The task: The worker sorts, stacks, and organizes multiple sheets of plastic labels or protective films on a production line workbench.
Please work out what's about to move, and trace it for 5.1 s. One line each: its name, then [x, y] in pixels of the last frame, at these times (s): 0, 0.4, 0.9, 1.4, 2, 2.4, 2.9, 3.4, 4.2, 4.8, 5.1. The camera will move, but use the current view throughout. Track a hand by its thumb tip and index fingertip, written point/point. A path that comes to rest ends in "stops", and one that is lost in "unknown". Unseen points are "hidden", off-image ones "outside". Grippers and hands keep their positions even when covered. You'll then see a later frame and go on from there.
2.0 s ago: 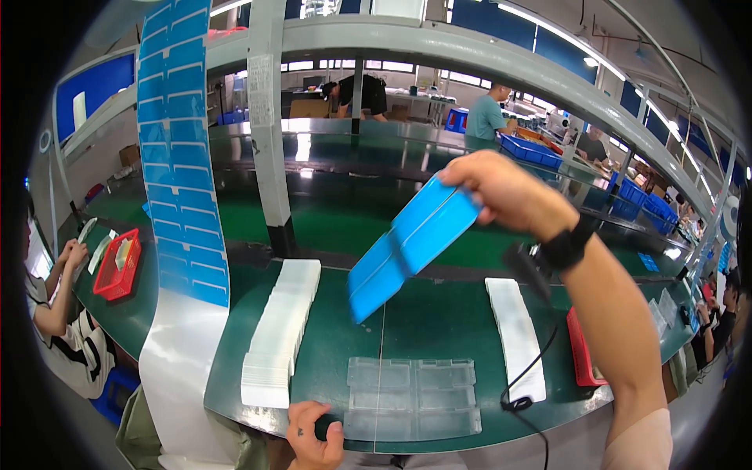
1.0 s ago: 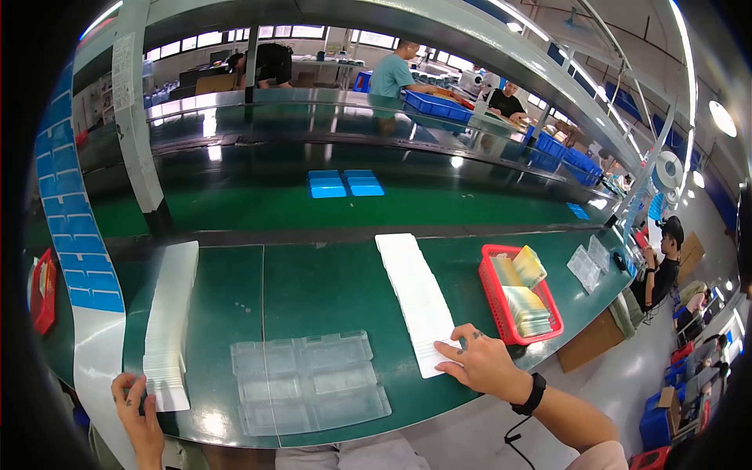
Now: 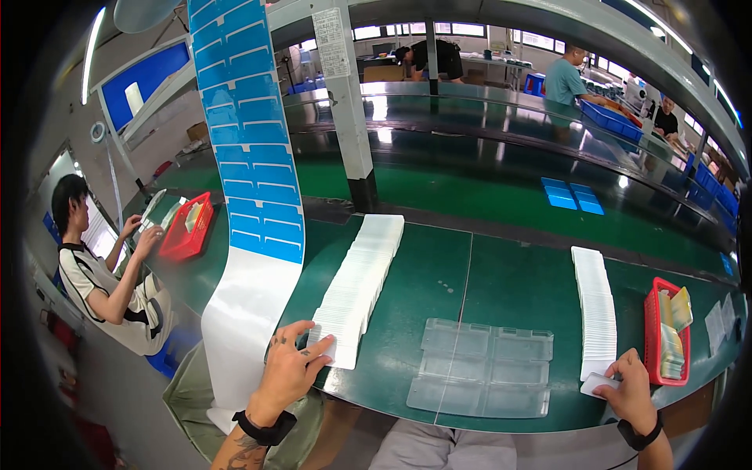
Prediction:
small bunch of white cards: [333, 355] [329, 360] [297, 362] [358, 372] [387, 363] [444, 365] [454, 377] [452, 391] [430, 344] [464, 351] [460, 364]
small bunch of white cards: [597, 384] [597, 387] [612, 392] [602, 395] [579, 387] [535, 370] [522, 380] [514, 393] [550, 368] [512, 361] [532, 364]
left hand: [324, 360]/[330, 342] [323, 364]/[322, 349] [295, 360]/[286, 356] [343, 352]/[356, 337] [377, 353]/[393, 360] [452, 377]/[448, 366] [456, 383]/[458, 375] [435, 391]/[454, 387] [427, 336]/[437, 340] [456, 357]/[458, 347] [444, 371]/[450, 361]
right hand: [597, 394]/[613, 377] [599, 397]/[612, 382] [606, 396]/[610, 388] [607, 383]/[593, 372] [578, 382]/[566, 392] [529, 372]/[526, 378] [510, 390]/[521, 384] [514, 394]/[523, 387] [549, 345]/[539, 366] [505, 365]/[514, 357] [522, 399]/[527, 385]

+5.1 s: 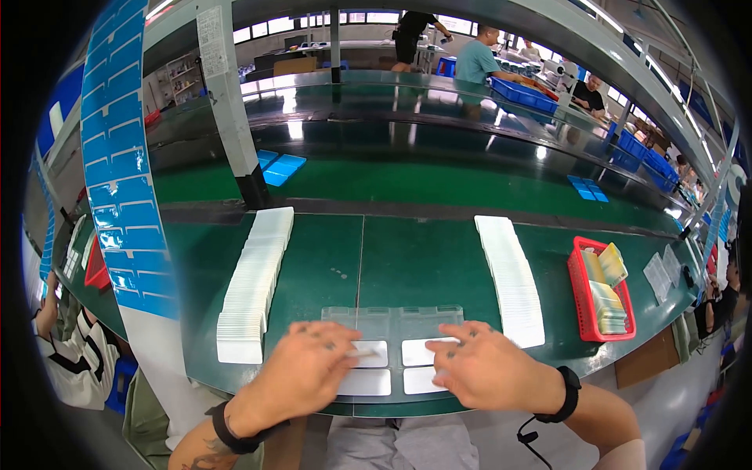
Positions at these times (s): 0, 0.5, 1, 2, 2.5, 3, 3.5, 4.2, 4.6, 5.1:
blue film sheet: hidden hidden hidden hidden hidden [149, 268] [149, 268] [165, 278] [193, 418] [155, 461]
long backing strip with blue labels: [125, 217] [125, 217] [125, 217] [125, 217] [125, 217] [125, 217] [125, 217] [123, 180] [67, 301] hidden
small bunch of white cards: [362, 351] [336, 319] [365, 325] stops
small bunch of white cards: [442, 342] [455, 323] [422, 325] [429, 325] stops
left hand: [348, 360]/[353, 349] [331, 338]/[337, 322] [357, 333]/[363, 309] [360, 380]/[362, 331] [366, 385]/[362, 336] [380, 413]/[373, 355] [388, 436]/[380, 379] [143, 323]/[137, 315] outside/[196, 468] outside
right hand: [440, 379]/[443, 363] [449, 328]/[448, 329] [423, 327]/[417, 303] [438, 368]/[438, 326] [430, 389]/[434, 352] [424, 419]/[434, 358] [454, 437]/[447, 381] [446, 459]/[443, 431] outside outside

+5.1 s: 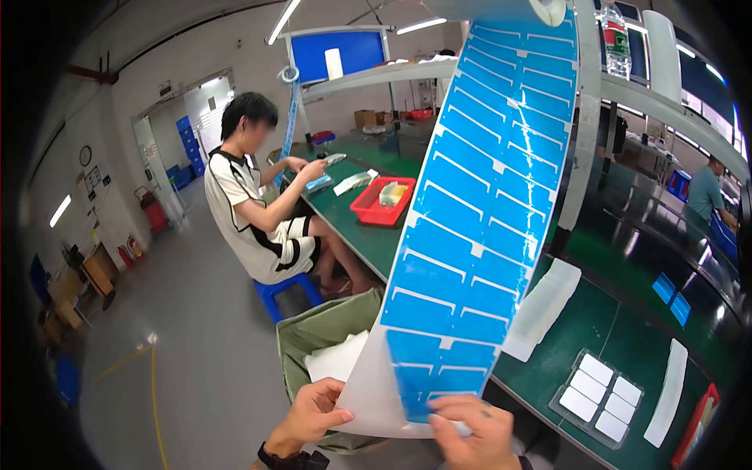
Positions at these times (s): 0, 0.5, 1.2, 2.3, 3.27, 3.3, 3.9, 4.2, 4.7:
blue film sheet: [441, 376] [576, 432] [549, 431] [606, 395] [610, 395] [610, 393] [603, 396] stops
long backing strip with blue labels: [482, 217] [470, 226] [507, 205] stops
left hand: [353, 416]/[353, 394] [327, 378]/[325, 353] [506, 429]/[518, 439] [573, 347]/[574, 344] [570, 367]/[568, 365] [568, 372]/[567, 369] [544, 396]/[545, 395] stops
right hand: [430, 424]/[436, 416] [625, 458]/[630, 452] outside [640, 413]/[634, 405] [638, 420]/[638, 408] [637, 419]/[638, 408] [632, 427]/[628, 425] [647, 408]/[648, 405] [638, 411]/[637, 414]

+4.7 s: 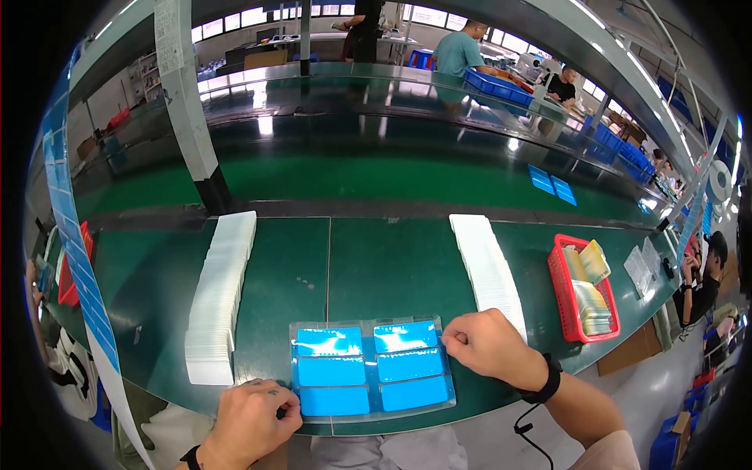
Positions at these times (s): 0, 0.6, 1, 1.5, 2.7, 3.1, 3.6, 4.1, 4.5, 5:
blue film sheet: [372, 368] [372, 366] [374, 365] [371, 368] [367, 363] [373, 362] [367, 371] [314, 316] [441, 213] [508, 179]
left hand: [290, 411]/[290, 406] [295, 407]/[293, 402] [339, 394]/[346, 369] [356, 392]/[351, 367] [321, 425]/[279, 355] [332, 345]/[336, 323] [307, 315]/[312, 307] [243, 378]/[244, 373] [324, 413]/[316, 386] [351, 372]/[352, 354]
right hand: [452, 339]/[454, 339] [470, 396]/[471, 395] [417, 389]/[398, 364] [384, 384]/[378, 354] [418, 350]/[440, 368] [434, 352]/[452, 370] [409, 361]/[430, 379] [331, 258]/[373, 317] [458, 104]/[469, 132] [508, 194]/[508, 214]

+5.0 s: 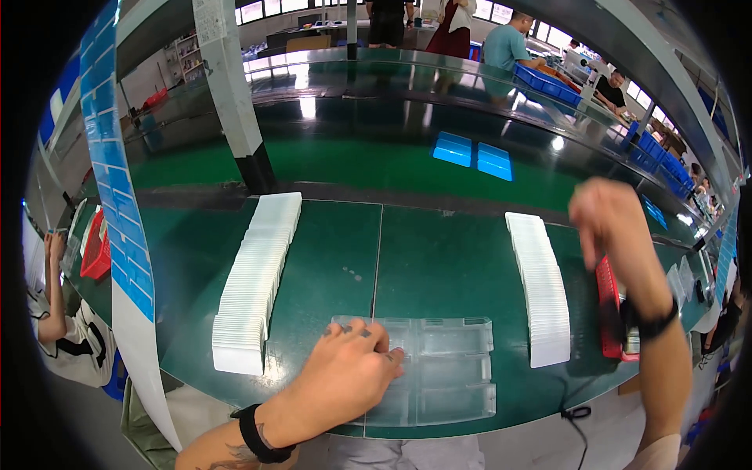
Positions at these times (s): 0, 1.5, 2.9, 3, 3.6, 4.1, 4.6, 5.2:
left hand: [394, 374]/[398, 355] [394, 387]/[396, 331] [390, 329]/[386, 319] [388, 329]/[386, 319] [300, 410]/[297, 411] outside/[323, 460] [324, 464]/[310, 445] [252, 425]/[246, 413]
right hand: [585, 202]/[582, 223] [531, 456]/[532, 459] [528, 456]/[527, 461] [528, 456]/[527, 462] [507, 468]/outside outside [278, 457]/[272, 453] outside/[413, 465]

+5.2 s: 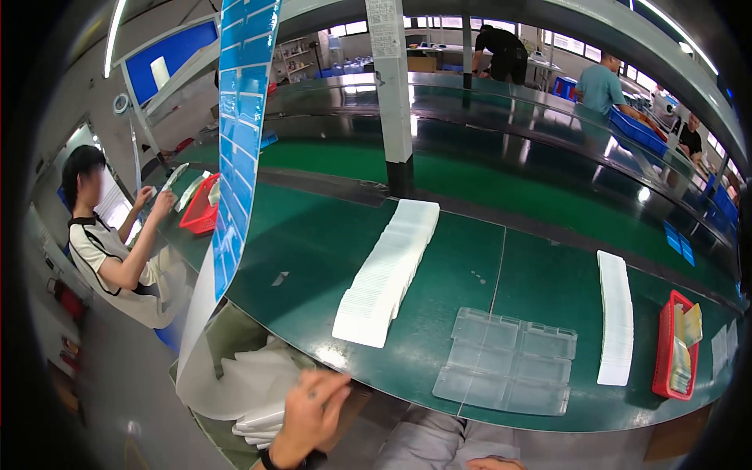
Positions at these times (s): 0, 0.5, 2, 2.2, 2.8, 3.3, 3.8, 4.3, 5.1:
small bunch of white cards: [360, 333] [362, 332] [344, 336] [335, 327] [415, 349] [488, 374] [465, 349] [503, 341] [496, 312]
small bunch of white cards: [612, 376] [612, 376] [607, 386] [612, 397] [600, 396] [535, 389] [584, 370] [534, 356] [555, 337]
white rectangular card: hidden hidden hidden hidden hidden [492, 387] [472, 384] stops
left hand: [345, 391]/[348, 377] [350, 340]/[362, 316] [327, 343]/[329, 327] [326, 337]/[321, 324] [410, 342]/[429, 350] [476, 379]/[484, 374] [462, 355]/[473, 350] [495, 351]/[491, 343] [494, 312]/[490, 313]
right hand: outside/[467, 461] outside [606, 392]/[621, 381] [605, 400]/[612, 397] [603, 387]/[592, 385] [532, 391]/[537, 386] [578, 367]/[577, 367] [533, 358]/[537, 352] [564, 337]/[556, 331]

